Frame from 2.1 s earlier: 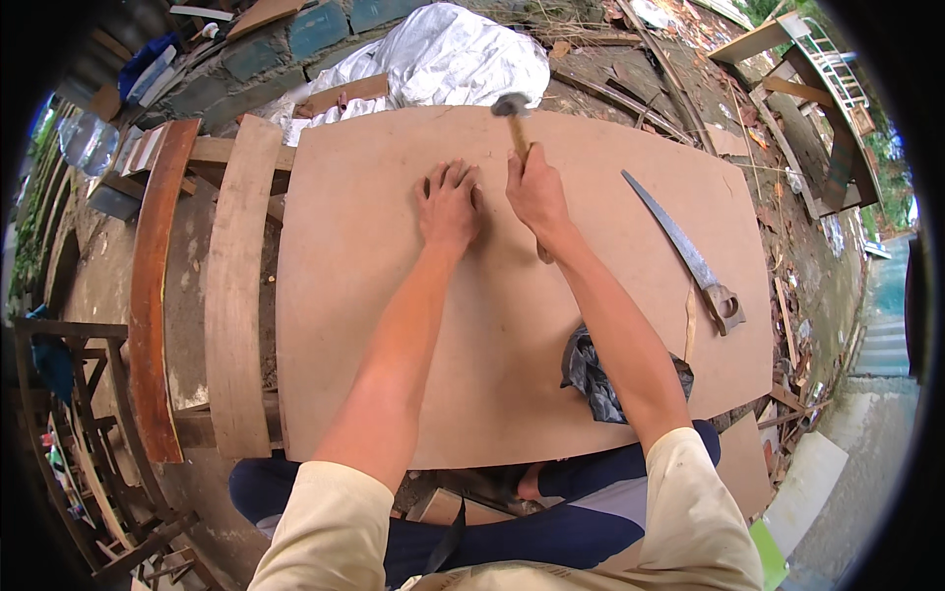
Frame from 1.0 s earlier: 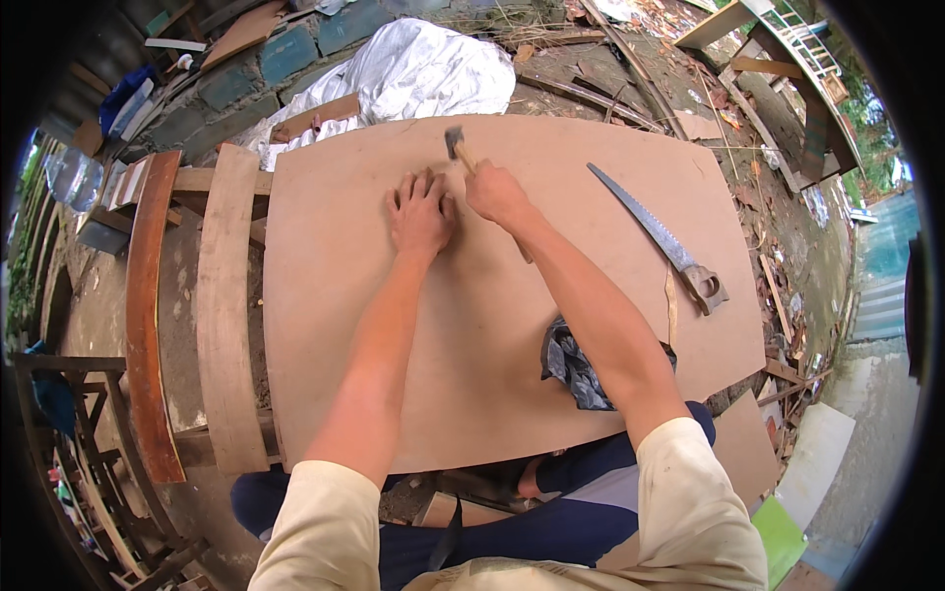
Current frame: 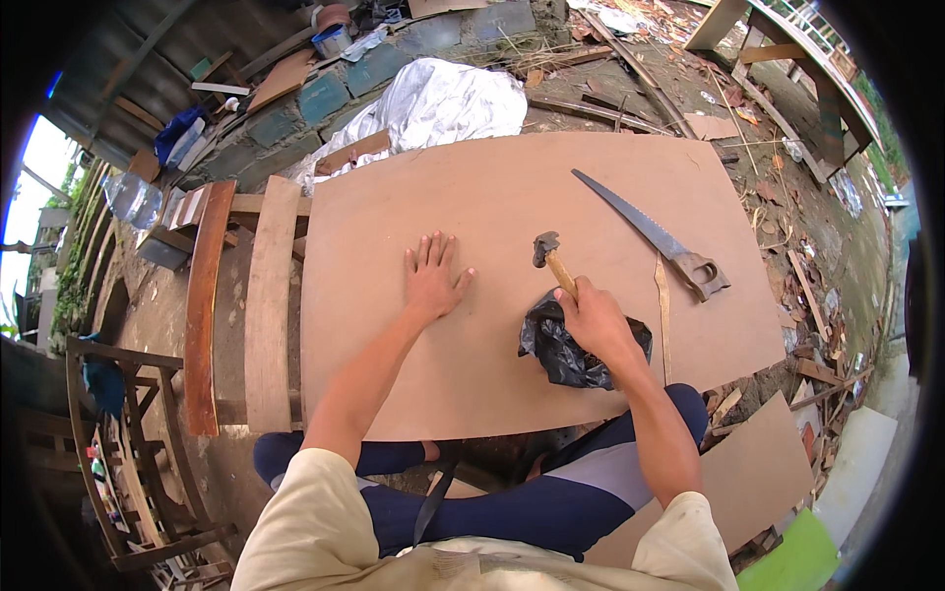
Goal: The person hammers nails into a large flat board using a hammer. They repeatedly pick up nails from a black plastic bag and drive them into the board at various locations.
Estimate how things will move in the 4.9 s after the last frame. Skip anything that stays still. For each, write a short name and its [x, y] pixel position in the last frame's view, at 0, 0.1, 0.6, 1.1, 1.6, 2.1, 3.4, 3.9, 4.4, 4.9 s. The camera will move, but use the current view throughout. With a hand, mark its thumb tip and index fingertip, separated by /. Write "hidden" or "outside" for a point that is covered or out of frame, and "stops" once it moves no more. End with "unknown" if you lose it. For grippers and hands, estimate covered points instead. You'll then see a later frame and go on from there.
claw hammer with wooden handle: [567, 285] [565, 284] [554, 296] [557, 300] [558, 308] [561, 298] [693, 318] [602, 322] [555, 317] [611, 313]
black plastic bag of nails: [579, 341] [579, 341] [579, 341] [579, 341] [579, 341] [579, 341] [579, 341] [571, 330] [559, 324] [621, 338]
left hand: [470, 272]/[448, 237] [472, 299]/[450, 262] [460, 369]/[430, 332] [417, 292]/[378, 266] [401, 266]/[365, 247] [335, 264]/[323, 269] [510, 332]/[497, 294] [511, 331]/[493, 291] [517, 343]/[516, 307] [582, 376]/[582, 342]
right hand: [559, 292]/[577, 301] [557, 292]/[575, 300] [543, 302]/[564, 309] [546, 303]/[567, 307] [549, 313]/[571, 320] [550, 303]/[570, 306] [657, 327]/[686, 325] [567, 352]/[604, 330] [566, 335]/[570, 318] [623, 328]/[622, 322]

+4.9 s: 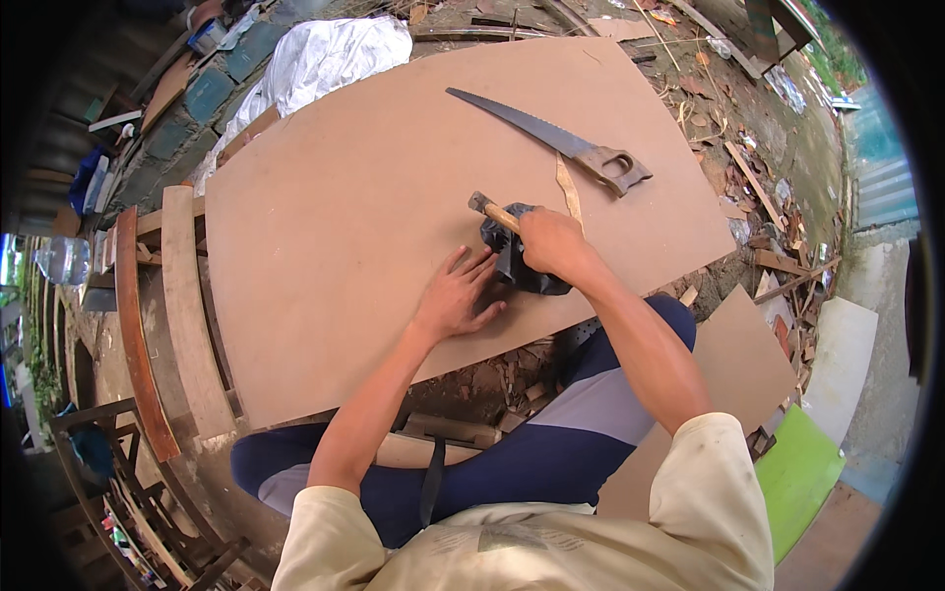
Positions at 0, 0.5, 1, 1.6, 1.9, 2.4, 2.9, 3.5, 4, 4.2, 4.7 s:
claw hammer with wooden handle: [517, 226] [521, 224] [535, 250] [559, 280] [564, 264] [581, 299] [621, 427] [636, 398] [631, 395] [622, 394] [604, 394]
small wooden stool: [436, 451] [436, 451] [447, 467] [428, 465] [451, 430] [454, 433] [381, 484] [505, 415] [544, 394] [531, 398] [527, 407]
left hand: [499, 300]/[492, 263] [485, 386]/[495, 372] [504, 466]/[485, 452] [472, 472]/[463, 433] [495, 440]/[482, 394] [488, 501]/[487, 442] [431, 551]/[429, 490] [540, 458]/[524, 402] [541, 430]/[499, 397] [481, 418]/[440, 420] [466, 393]/[456, 412]
right hand: [533, 240]/[533, 233] [538, 249]/[534, 239] [548, 260]/[544, 246] [562, 290]/[561, 270] [566, 278]/[566, 266] [579, 310]/[577, 291] [595, 425]/[611, 416] [618, 400]/[623, 387] [607, 389]/[611, 385] [596, 387]/[605, 387] [584, 390]/[592, 393]

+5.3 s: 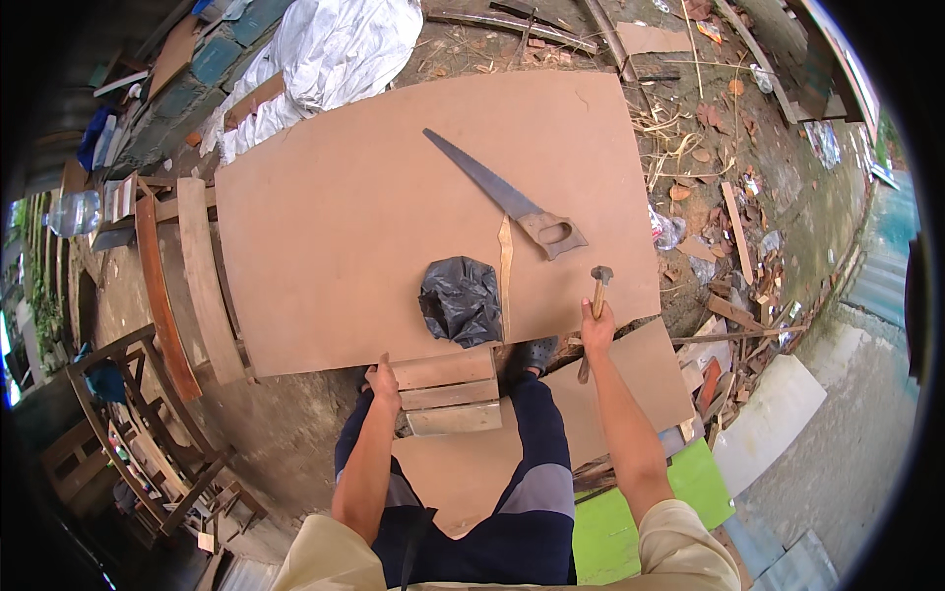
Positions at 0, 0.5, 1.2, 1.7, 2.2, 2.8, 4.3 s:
claw hammer with wooden handle: [595, 313] [568, 320] [596, 343] [612, 309] [591, 237] [530, 218] [504, 223]
black plastic bag of nails: [461, 300] [461, 300] [461, 300] [461, 300] [461, 300] [461, 300] [478, 267]
small wooden stool: [447, 390] [433, 373] stops
large flat brown board: [436, 225] [436, 225] [432, 233] [433, 210] [417, 200] stops
left hand: [387, 351]/[379, 362] [374, 333]/[347, 346] [325, 360]/[343, 364] [328, 348]/[355, 336] [380, 312]/[340, 305] [430, 249]/[417, 225] [476, 251]/[476, 242]
right hand: [584, 300]/[591, 311] [554, 305]/[562, 313] [602, 318]/[595, 321] [616, 287]/[607, 289] [576, 228]/[581, 233] [510, 218]/[519, 222] [482, 222]/[489, 222]

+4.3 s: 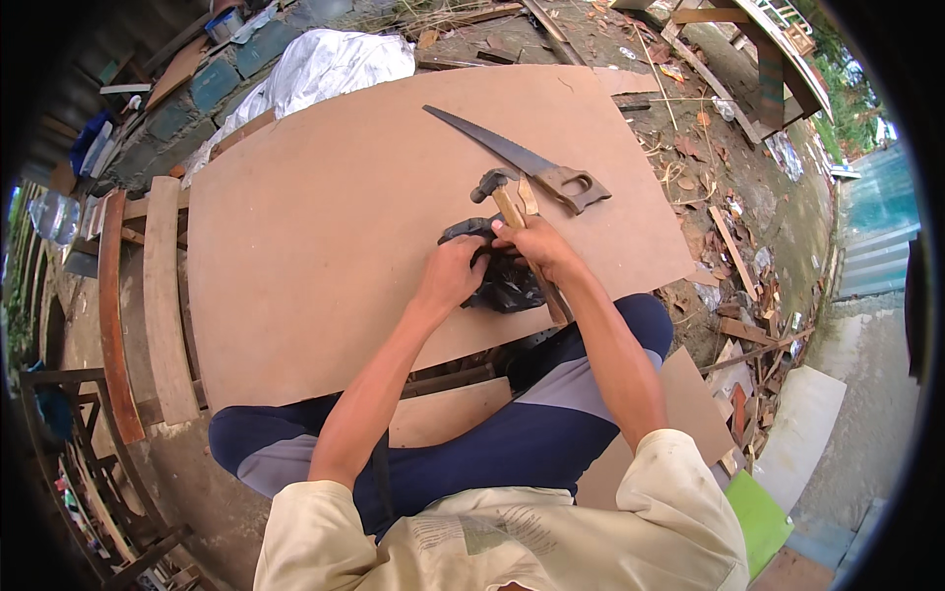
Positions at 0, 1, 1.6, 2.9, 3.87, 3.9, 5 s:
claw hammer with wooden handle: [518, 229] [571, 225] [575, 222] [525, 233] [521, 245] [521, 246] [430, 251]
black plastic bag of nails: [498, 267] [556, 256] [543, 261] [552, 265] stops
left hand: [489, 260]/[488, 249] [543, 250]/[542, 238] [503, 226]/[501, 216] [391, 244]/[392, 241] [394, 250]/[394, 246] [394, 250]/[394, 246] [395, 245]/[396, 238]
right hand: [495, 225]/[500, 233] [554, 224]/[565, 229] [559, 219]/[566, 229] [504, 233]/[523, 235] [500, 247]/[518, 247] [500, 247]/[518, 247] [416, 251]/[433, 247]

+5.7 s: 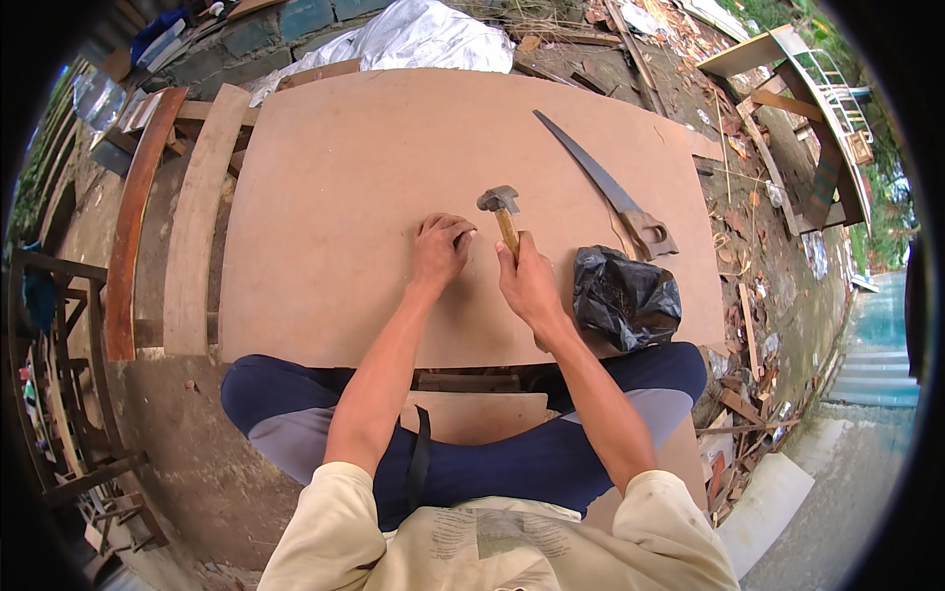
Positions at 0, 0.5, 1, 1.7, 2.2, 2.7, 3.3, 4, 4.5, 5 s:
claw hammer with wooden handle: [514, 248] [511, 254] [508, 259] [512, 246] [522, 243] [506, 263] [520, 235] [510, 236] [494, 251] [520, 242]
left hand: [469, 235]/[471, 229] [471, 236]/[471, 230] [471, 235]/[474, 228] [440, 238]/[442, 226] [438, 238]/[440, 227] [446, 235]/[446, 225] [437, 237]/[438, 227] stops
right hand: [498, 245]/[512, 254] [499, 251]/[514, 258] [498, 253]/[512, 258] [499, 245]/[514, 252] [503, 237]/[515, 248] [499, 248]/[513, 257] [496, 231]/[508, 244] [499, 229]/[511, 245] [484, 251]/[496, 264] [503, 238]/[515, 255]

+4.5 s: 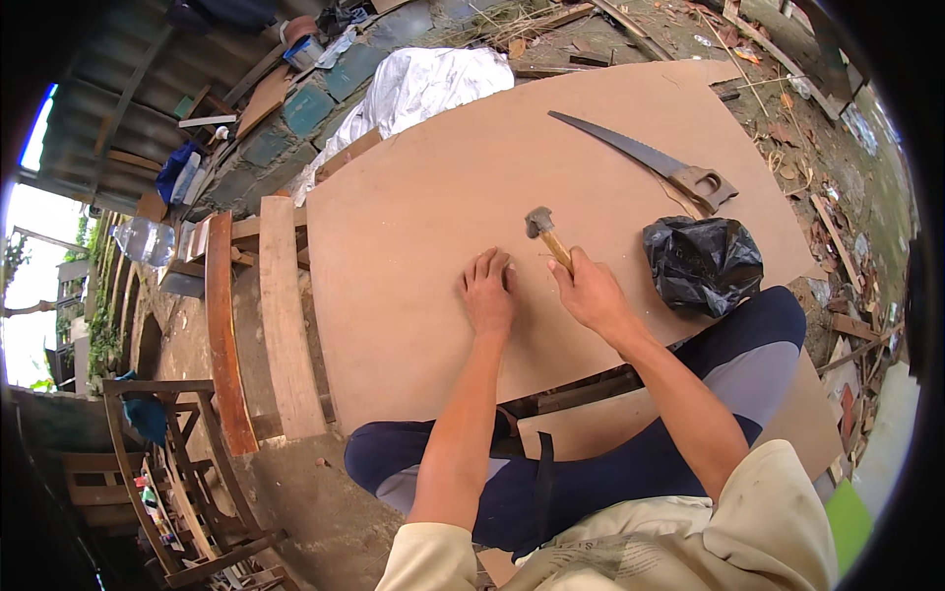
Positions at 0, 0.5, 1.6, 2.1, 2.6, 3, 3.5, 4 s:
claw hammer with wooden handle: [567, 263] [588, 246] [602, 249] [656, 259] [665, 260] [682, 247] [698, 241] [701, 244]
left hand: [511, 267]/[505, 256] [513, 267]/[506, 254] [551, 290]/[538, 256] [588, 299]/[548, 260] [580, 305]/[543, 260] [582, 307]/[544, 261] [573, 276]/[534, 236] unknown
right hand: [557, 266]/[573, 274] [571, 248]/[588, 260] [589, 254]/[607, 266] [639, 256]/[658, 279] [649, 257]/[668, 278] [667, 242]/[683, 268] [681, 238]/[699, 260] [683, 240]/[704, 266]

